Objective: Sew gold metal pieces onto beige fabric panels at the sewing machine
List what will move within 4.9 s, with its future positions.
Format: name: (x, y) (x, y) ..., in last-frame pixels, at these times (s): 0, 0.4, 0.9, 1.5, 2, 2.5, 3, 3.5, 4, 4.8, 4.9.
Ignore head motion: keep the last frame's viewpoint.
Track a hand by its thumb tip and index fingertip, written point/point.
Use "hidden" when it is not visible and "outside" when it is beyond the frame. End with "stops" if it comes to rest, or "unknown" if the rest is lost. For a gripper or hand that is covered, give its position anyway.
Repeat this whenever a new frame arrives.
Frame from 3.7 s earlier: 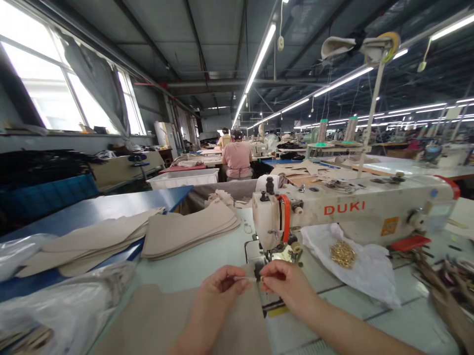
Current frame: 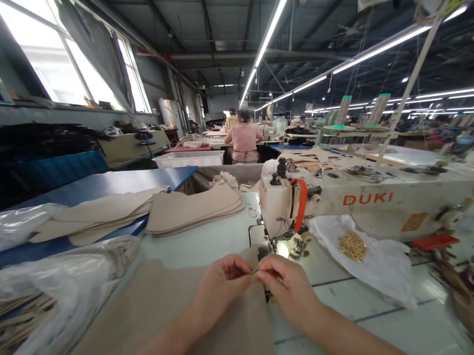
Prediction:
beige fabric panel: (178, 311) (178, 311) (178, 311) (178, 311) (182, 314) (191, 330) (188, 338) (198, 333) (200, 325) (202, 322) (201, 322)
short beige fabric strip: (256, 274) (254, 270) (256, 273) (256, 272) (263, 270) (261, 271) (265, 269) hidden hidden hidden hidden
left hand: (258, 277)/(249, 277) (253, 277)/(242, 279) (258, 275)/(259, 279) (254, 274)/(253, 281) (246, 272)/(252, 259) (253, 288)/(258, 270) (261, 275)/(265, 287) (261, 277)/(265, 286) (264, 275)/(266, 285) stops
right hand: (263, 273)/(262, 284) (261, 277)/(261, 272) (261, 274)/(258, 279) (260, 274)/(255, 277) (271, 273)/(268, 276) (265, 276)/(265, 278) (266, 274)/(267, 279) (293, 325)/(286, 324) (273, 315)/(272, 314) stops

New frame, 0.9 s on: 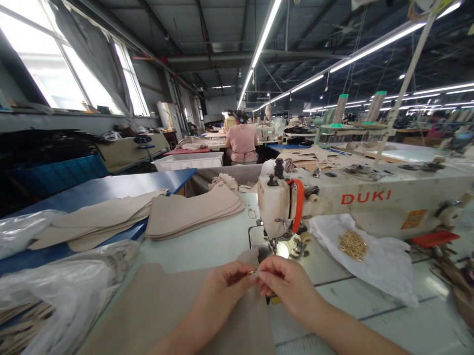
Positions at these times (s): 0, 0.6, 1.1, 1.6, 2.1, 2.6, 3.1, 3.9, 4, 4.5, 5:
beige fabric panel: (178, 314) (178, 314) (182, 318) (192, 334) (188, 343) (198, 337) (201, 330) (203, 326) (202, 326) (197, 327) (206, 319)
short beige fabric strip: (256, 275) (255, 274) (263, 271) (261, 273) (265, 270) hidden hidden hidden hidden hidden hidden
left hand: (258, 277)/(259, 281) (254, 276)/(253, 283) (246, 274)/(252, 261) (254, 290)/(258, 271) (261, 277)/(266, 288) (261, 279)/(266, 288) (264, 276)/(267, 287) (267, 276)/(269, 286) (267, 277)/(269, 286) (263, 287)/(274, 288) (267, 279)/(276, 279)
right hand: (261, 276)/(258, 280) (260, 276)/(255, 279) (271, 275)/(268, 278) (266, 278)/(266, 280) (266, 275)/(267, 280) (294, 327)/(288, 326) (274, 317)/(273, 316) (275, 318)/(273, 317) (275, 317)/(274, 315) (273, 304)/(271, 299) (274, 293)/(274, 291)

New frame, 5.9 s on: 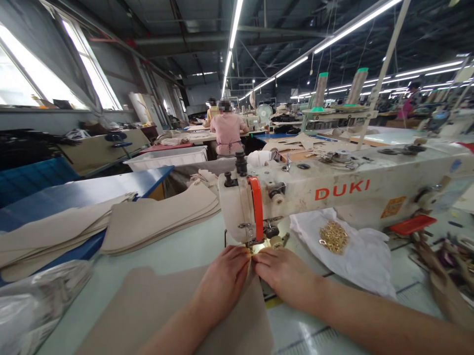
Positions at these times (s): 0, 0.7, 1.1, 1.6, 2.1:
beige fabric panel: (184, 314) (183, 311) (183, 318) (179, 322) (181, 316)
left hand: (250, 261)/(256, 262) (246, 263)/(255, 261) (246, 265)/(256, 261) stops
right hand: (259, 276)/(257, 275) (257, 274)/(257, 274) (258, 279)/(256, 276) (258, 288)/(257, 286) (258, 282)/(258, 281)

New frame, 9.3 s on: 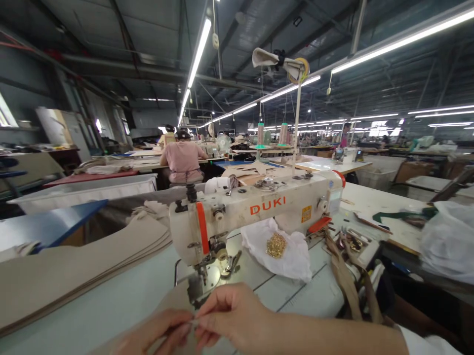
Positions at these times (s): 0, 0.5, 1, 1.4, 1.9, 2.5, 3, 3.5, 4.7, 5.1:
small gold metal ring: hidden hidden hidden (262, 242) (211, 293) (188, 312) (184, 318) (184, 324) (180, 340) (180, 340)
short beige fabric strip: (193, 321) (190, 311) (188, 304) (194, 303) (195, 315) (185, 315) (185, 322) (183, 324) (182, 333) (182, 338)
right hand: (191, 324)/(192, 324) (266, 245)/(268, 246) (259, 249)/(259, 243) (256, 243)/(257, 244) (211, 300)/(213, 296) (186, 322)/(192, 313) (186, 324)/(188, 320) (185, 324)/(189, 318) (177, 333)/(187, 329) (186, 346)/(189, 338)

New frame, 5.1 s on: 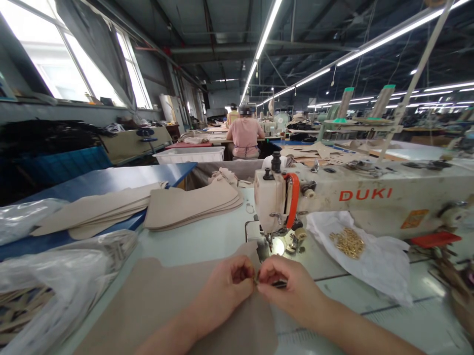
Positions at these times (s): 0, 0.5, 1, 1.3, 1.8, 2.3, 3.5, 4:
beige fabric panel: (181, 306) (181, 306) (181, 306) (181, 306) (190, 328) (196, 330) (209, 307) (210, 299)
small gold metal ring: (255, 282) (258, 273) (256, 274) (256, 274) (258, 269) hidden hidden hidden
short beige fabric strip: (256, 281) (261, 273) (260, 272) (260, 272) (264, 268) (264, 264) stops
left hand: (250, 286)/(251, 284) (257, 280)/(253, 274) (252, 276)/(251, 276) (252, 277)/(252, 278) (253, 282)/(258, 259) (258, 267)/(263, 272) (260, 265)/(263, 275) (262, 266)/(263, 275)
right hand: (261, 290)/(264, 286) (265, 279)/(267, 281) (264, 278)/(262, 274) (266, 276)/(263, 283) (271, 273)/(270, 276) (263, 265)/(268, 269) (268, 289)/(268, 284) (267, 288)/(267, 285)

